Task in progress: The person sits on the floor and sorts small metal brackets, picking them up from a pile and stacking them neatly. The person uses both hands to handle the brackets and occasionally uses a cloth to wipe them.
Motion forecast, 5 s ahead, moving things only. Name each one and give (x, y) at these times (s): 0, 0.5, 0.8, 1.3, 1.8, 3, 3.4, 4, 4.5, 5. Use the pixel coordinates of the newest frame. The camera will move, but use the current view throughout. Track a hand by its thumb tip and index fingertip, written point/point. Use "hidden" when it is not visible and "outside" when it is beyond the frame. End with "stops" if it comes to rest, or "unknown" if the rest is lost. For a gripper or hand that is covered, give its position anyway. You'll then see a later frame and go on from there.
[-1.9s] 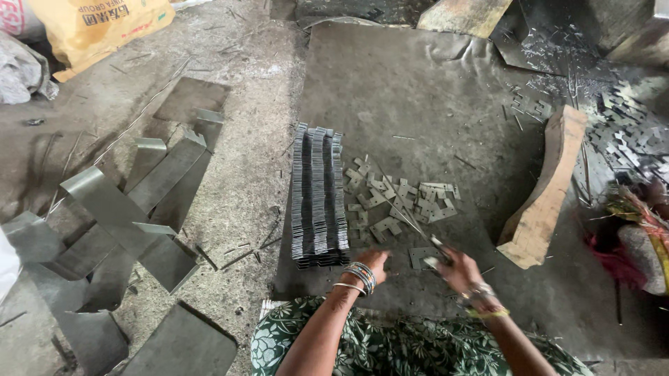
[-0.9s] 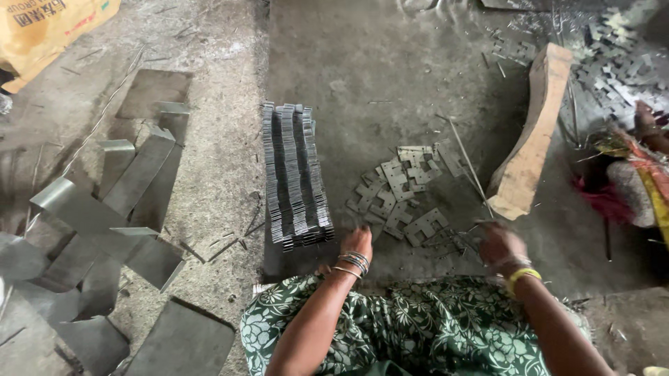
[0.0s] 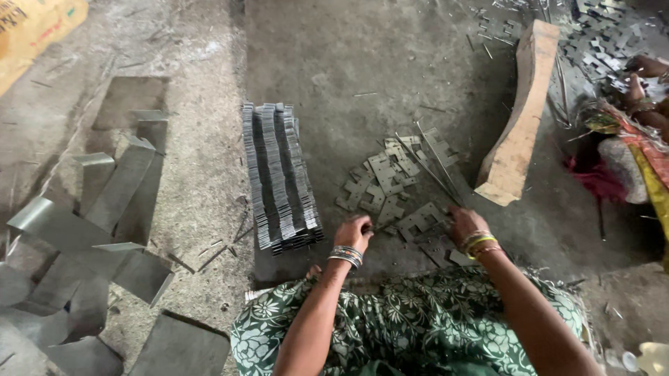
small bunch of E-shaped metal brackets: hidden hidden hidden (379, 226) (385, 228) (347, 190) (338, 192) (342, 188) (359, 196) (360, 191)
left hand: (375, 232)/(371, 225) (381, 236)/(357, 221) (384, 238)/(346, 209) (388, 223)/(368, 213) (398, 228)/(370, 215) (361, 190)/(348, 184) (352, 189)/(338, 185) (358, 191)/(341, 178) (365, 192)/(353, 179) (362, 187)/(358, 183)
right hand: (439, 225)/(442, 209) (439, 246)/(492, 230) (442, 241)/(460, 229) (439, 243)/(436, 233) (429, 224)/(416, 200) (368, 179)/(384, 170) (379, 174)/(386, 170) (391, 214)/(372, 191) (391, 195)/(390, 175) (360, 201)/(364, 179)

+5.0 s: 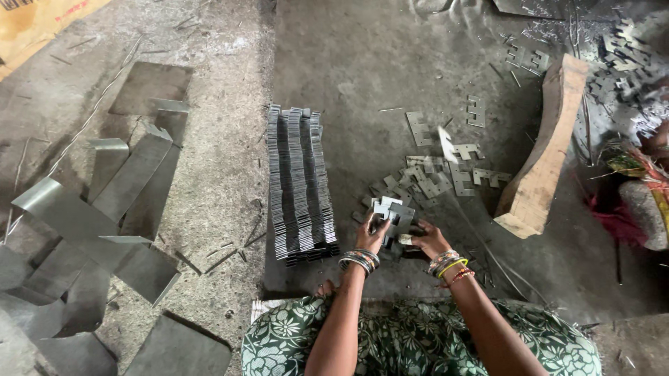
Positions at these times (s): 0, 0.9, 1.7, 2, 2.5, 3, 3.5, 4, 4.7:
small bunch of E-shaped metal brackets: (391, 217) (392, 242) (362, 220) (362, 220) (363, 222) (357, 213) (360, 217) (370, 224) (374, 226)
left hand: (393, 213)/(386, 206) (366, 207)/(369, 219) (345, 200)/(366, 201) (324, 209)/(366, 202) (348, 197)/(369, 208) (352, 195)/(353, 200) (346, 193)/(363, 201) (350, 195)/(367, 206) (344, 202)/(380, 213)
right hand: (394, 229)/(397, 206) (415, 253)/(405, 239) (423, 256)/(420, 233) (424, 253)/(413, 242) (405, 221)/(407, 207) (376, 211)/(361, 191) (393, 227)/(389, 203) (396, 211)/(397, 204) (415, 223)/(407, 215)

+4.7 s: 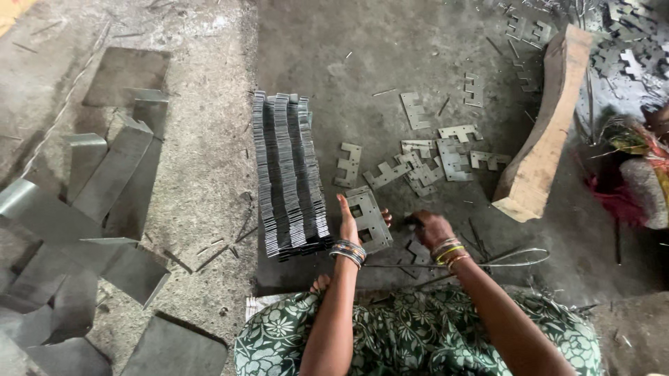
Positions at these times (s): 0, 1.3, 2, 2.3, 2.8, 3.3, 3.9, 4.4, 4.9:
small bunch of E-shaped metal brackets: (368, 219) (373, 209) (377, 219) (376, 221) (376, 218) (375, 218) (379, 211) (376, 218) (381, 219)
left hand: (336, 196)/(374, 205) (386, 199)/(367, 191) (365, 186)/(373, 182) (376, 191)/(386, 202) (363, 185)/(365, 173) (346, 184)/(385, 195) (360, 187)/(385, 196) (373, 193)/(387, 201) (364, 189)/(384, 193)
right hand: (411, 217)/(402, 208) (406, 169)/(412, 152) (405, 216)/(411, 188) (398, 236)/(407, 210) (420, 191)/(414, 181) (408, 248)/(398, 226) (431, 187)/(426, 162) (463, 233)/(442, 217) (435, 203)/(424, 184)

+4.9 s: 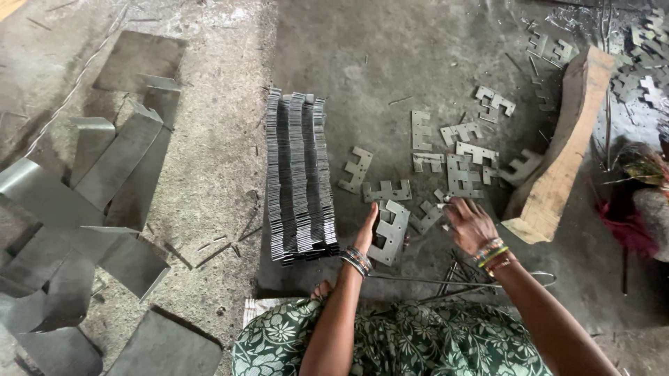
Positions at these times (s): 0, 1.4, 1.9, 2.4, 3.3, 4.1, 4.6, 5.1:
small bunch of E-shaped metal brackets: (389, 233) (368, 219) (365, 218) (366, 217) (368, 213) (388, 230) (384, 216) (387, 221)
left hand: (374, 202)/(393, 207) (361, 200)/(368, 193) (350, 199)/(353, 192) (343, 197)/(349, 192) (353, 194)/(368, 194) (366, 202)/(396, 208) (380, 200)/(392, 205) (392, 208)/(391, 203)
right hand: (447, 224)/(438, 203) (396, 198)/(377, 178) (385, 201)/(375, 174) (384, 180)/(383, 177) (408, 230)/(401, 204) (450, 198)/(466, 181) (452, 171)/(458, 166) (455, 184)/(460, 176)

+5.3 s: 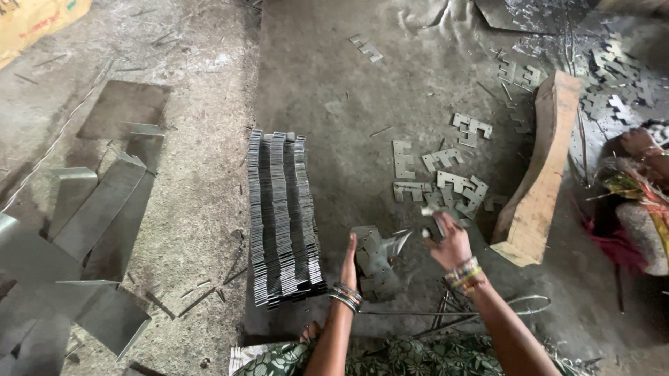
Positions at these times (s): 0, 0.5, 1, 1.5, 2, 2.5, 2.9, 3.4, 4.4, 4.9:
small bunch of E-shaped metal brackets: (374, 262) (372, 260) (371, 261) (370, 264) (371, 266) (399, 267) (404, 295) (396, 275) (402, 287) (407, 297)
E-shaped metal bracket: hidden (433, 216) (410, 298) (411, 313) (393, 275) hidden hidden hidden hidden hidden
left hand: (354, 234)/(356, 228) (368, 244)/(381, 241) (357, 234)/(375, 236) (364, 241)/(379, 240) (360, 241)/(378, 242) (398, 281)/(393, 257) (394, 302)/(393, 285) (369, 240)/(389, 241) (268, 329)/(273, 306) (272, 319)/(275, 306)
right hand: (423, 225)/(431, 203) (433, 208)/(437, 203) (421, 216)/(427, 212) (415, 291)/(423, 274) (407, 266)/(407, 253) (410, 289)/(432, 246) (397, 302)/(404, 267) (410, 278)/(417, 245) (408, 313)/(422, 266) (415, 320)/(423, 287)

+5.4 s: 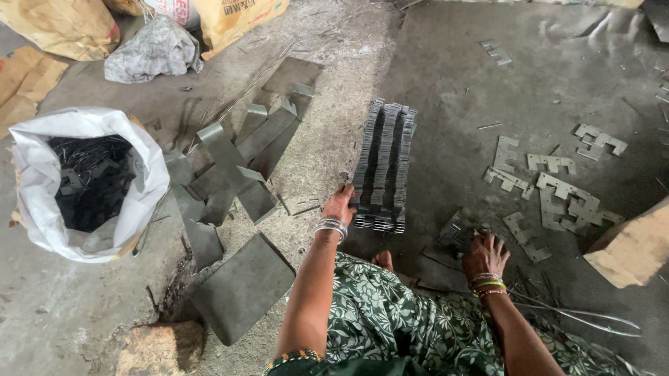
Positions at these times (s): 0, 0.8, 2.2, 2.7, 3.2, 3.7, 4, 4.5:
shiny E-shaped metal bracket: hidden hidden (370, 189) (368, 190) (375, 185) (384, 179) (381, 192) (399, 179)
left hand: (357, 208)/(355, 190) (352, 205)/(343, 188) (319, 171)/(322, 174) (349, 188)/(335, 194) (348, 190)/(339, 193) (348, 189)/(338, 189) (349, 192)/(338, 191) (339, 188)/(340, 194)
right hand: (460, 249)/(475, 226) (426, 242)/(429, 227) (370, 191)/(367, 179) (379, 197)/(385, 182) (383, 195)/(388, 182) (388, 193)/(393, 175) (387, 204)/(391, 188) (399, 198)/(407, 181)

